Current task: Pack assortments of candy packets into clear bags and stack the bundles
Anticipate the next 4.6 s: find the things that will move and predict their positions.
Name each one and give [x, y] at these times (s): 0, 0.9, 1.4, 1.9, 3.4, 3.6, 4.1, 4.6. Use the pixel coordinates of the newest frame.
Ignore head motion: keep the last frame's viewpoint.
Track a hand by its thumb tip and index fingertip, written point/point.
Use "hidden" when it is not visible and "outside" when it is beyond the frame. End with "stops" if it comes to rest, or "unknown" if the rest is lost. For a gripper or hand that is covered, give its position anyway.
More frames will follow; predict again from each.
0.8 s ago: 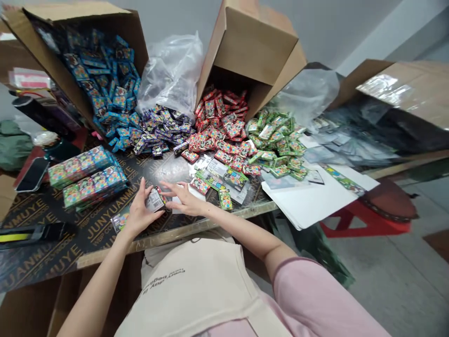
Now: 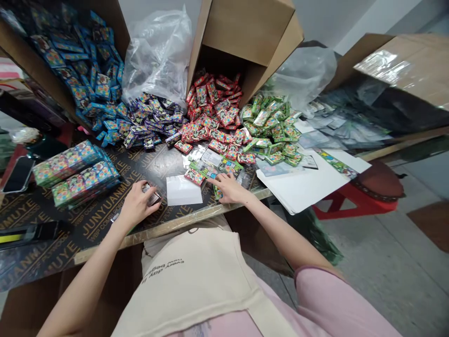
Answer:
clear bag with green and black printed card: [137, 203] [143, 208] [143, 204] [143, 203] [166, 198] [167, 199] [168, 199] [170, 197]
green candy packet: [218, 191] [163, 194] [155, 187] [150, 191] hidden hidden hidden hidden
left hand: [158, 201]/[157, 190] [163, 217]/[143, 174] [163, 213]/[137, 169] [163, 210]/[131, 167] [158, 179]/[156, 178] [159, 181]/[156, 185] [158, 184]/[165, 181] [158, 182]/[166, 180]
right hand: [222, 199]/[208, 180] [173, 206]/[164, 177] [165, 200]/[159, 170] [162, 204]/[150, 174] [163, 174]/[167, 172] [166, 176]/[168, 178] [180, 173]/[181, 174] [182, 173]/[179, 175]

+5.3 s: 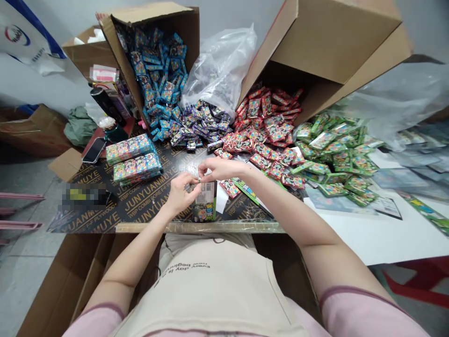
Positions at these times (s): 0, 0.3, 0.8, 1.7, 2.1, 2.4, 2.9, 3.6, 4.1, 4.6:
clear bag with green and black printed card: [204, 200] [204, 200] [178, 201] [182, 193] [193, 199] [191, 199] [192, 200] [191, 200] [191, 200] [132, 167]
small white sticker sheet: [222, 198] [222, 198] [210, 192] [208, 197] [213, 199] [213, 199] [213, 199] [213, 199] [213, 199] [210, 181]
left hand: [200, 184]/[199, 187] [204, 182]/[199, 187] [166, 185]/[163, 187] [179, 180]/[180, 171] [190, 182]/[190, 180] [192, 183]/[192, 179] [193, 183]/[195, 182] [192, 185]/[189, 185] [194, 190]/[188, 181] [147, 171]/[152, 162]
right hand: [202, 181]/[204, 182] [202, 181]/[205, 180] [207, 177]/[210, 175] [207, 182]/[206, 186] [206, 176]/[206, 177] [194, 178]/[198, 168] [203, 174]/[202, 169] [187, 181]/[193, 181] [191, 176]/[193, 166] [215, 186]/[212, 174]

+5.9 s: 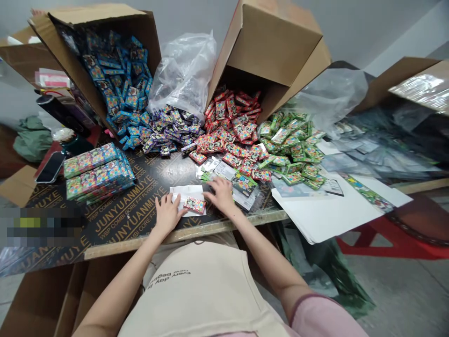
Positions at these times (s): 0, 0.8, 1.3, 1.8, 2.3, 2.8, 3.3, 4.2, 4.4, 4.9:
clear bag with green and black printed card: [223, 183] [176, 205] [177, 216] [174, 219] [169, 213] [172, 195] [174, 206] stops
left hand: [186, 208]/[181, 195] [175, 195]/[185, 194] [183, 217]/[191, 200] [184, 222]/[189, 207] [170, 205]/[172, 212] [166, 205]/[166, 201] [175, 201]/[174, 195] [169, 195]/[168, 194] [169, 195]/[166, 188] [171, 202]/[171, 202]
right hand: [205, 192]/[207, 184] [195, 216]/[179, 215] [180, 196]/[189, 194] [179, 216]/[174, 198] [170, 197]/[171, 199] [173, 209]/[174, 205] [183, 180]/[173, 180] [181, 188]/[179, 186] [182, 188]/[180, 188] [184, 197]/[181, 197]

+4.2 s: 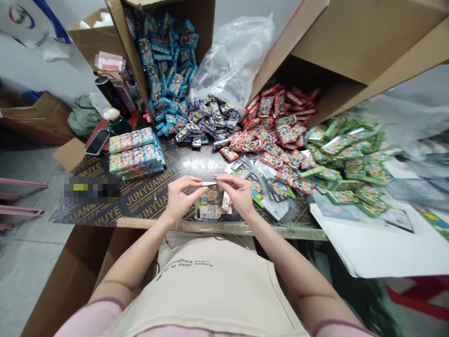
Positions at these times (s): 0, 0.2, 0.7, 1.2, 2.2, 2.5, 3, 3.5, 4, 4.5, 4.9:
clear bag with green and black printed card: [209, 199] [210, 199] [211, 201] [185, 180] [163, 202] [165, 200] [161, 202] [165, 201] [160, 198] [157, 195] [159, 189]
blue candy packet: hidden hidden hidden hidden [199, 139] [200, 148] [201, 164] [198, 164] [199, 165] [199, 165] [188, 183]
left hand: [205, 186]/[203, 185] [205, 186]/[202, 179] [206, 194]/[206, 193] [160, 172]/[155, 170] [188, 205]/[190, 188] [189, 204]/[190, 187] [189, 204]/[189, 188] [190, 203]/[190, 183] [185, 202]/[178, 180] [177, 193]/[169, 173] [179, 195]/[169, 165]
right hand: [217, 182]/[215, 179] [219, 182]/[216, 181] [220, 191]/[216, 191] [228, 175]/[226, 170] [202, 141]/[196, 135] [207, 150]/[197, 145] [214, 148]/[212, 140] [194, 171]/[195, 153] [198, 175]/[199, 156] [199, 173]/[199, 152] [193, 193]/[179, 171]

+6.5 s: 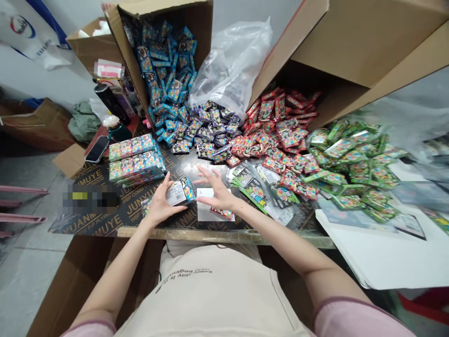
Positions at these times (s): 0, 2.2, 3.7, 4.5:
clear bag with green and black printed card: [168, 198] [161, 206] stops
purple candy packet: [206, 152] [208, 161] stops
small blue bottle: hidden hidden [241, 256] [251, 242]
left hand: [186, 206]/[169, 173] [144, 100]/[141, 98] [251, 228]/[248, 248] [248, 219]/[257, 242]
right hand: [194, 203]/[195, 169] [210, 164]/[209, 152] [341, 207]/[326, 204] [248, 230]/[247, 224]

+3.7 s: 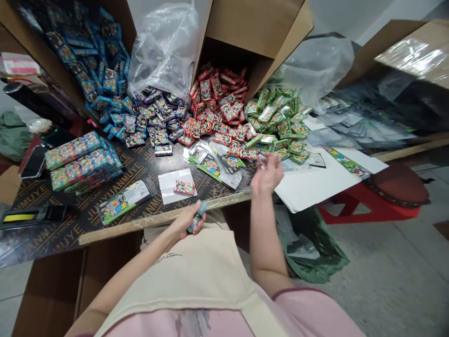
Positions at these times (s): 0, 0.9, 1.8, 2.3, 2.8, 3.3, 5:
small blue bottle: [197, 217] [198, 200] [266, 246] [258, 240] [256, 241] [195, 215] [144, 199]
left hand: [201, 191]/[204, 209] [189, 181]/[204, 200] [278, 249]/[263, 249] [272, 247]/[260, 248] [264, 225]/[261, 246] [193, 196]/[207, 217] [138, 183]/[153, 199]
right hand: [261, 154]/[255, 156] [193, 191]/[195, 188] [289, 213]/[286, 209] [278, 215]/[276, 212] [282, 216]/[273, 214] [239, 202]/[226, 206] [139, 193]/[139, 173]

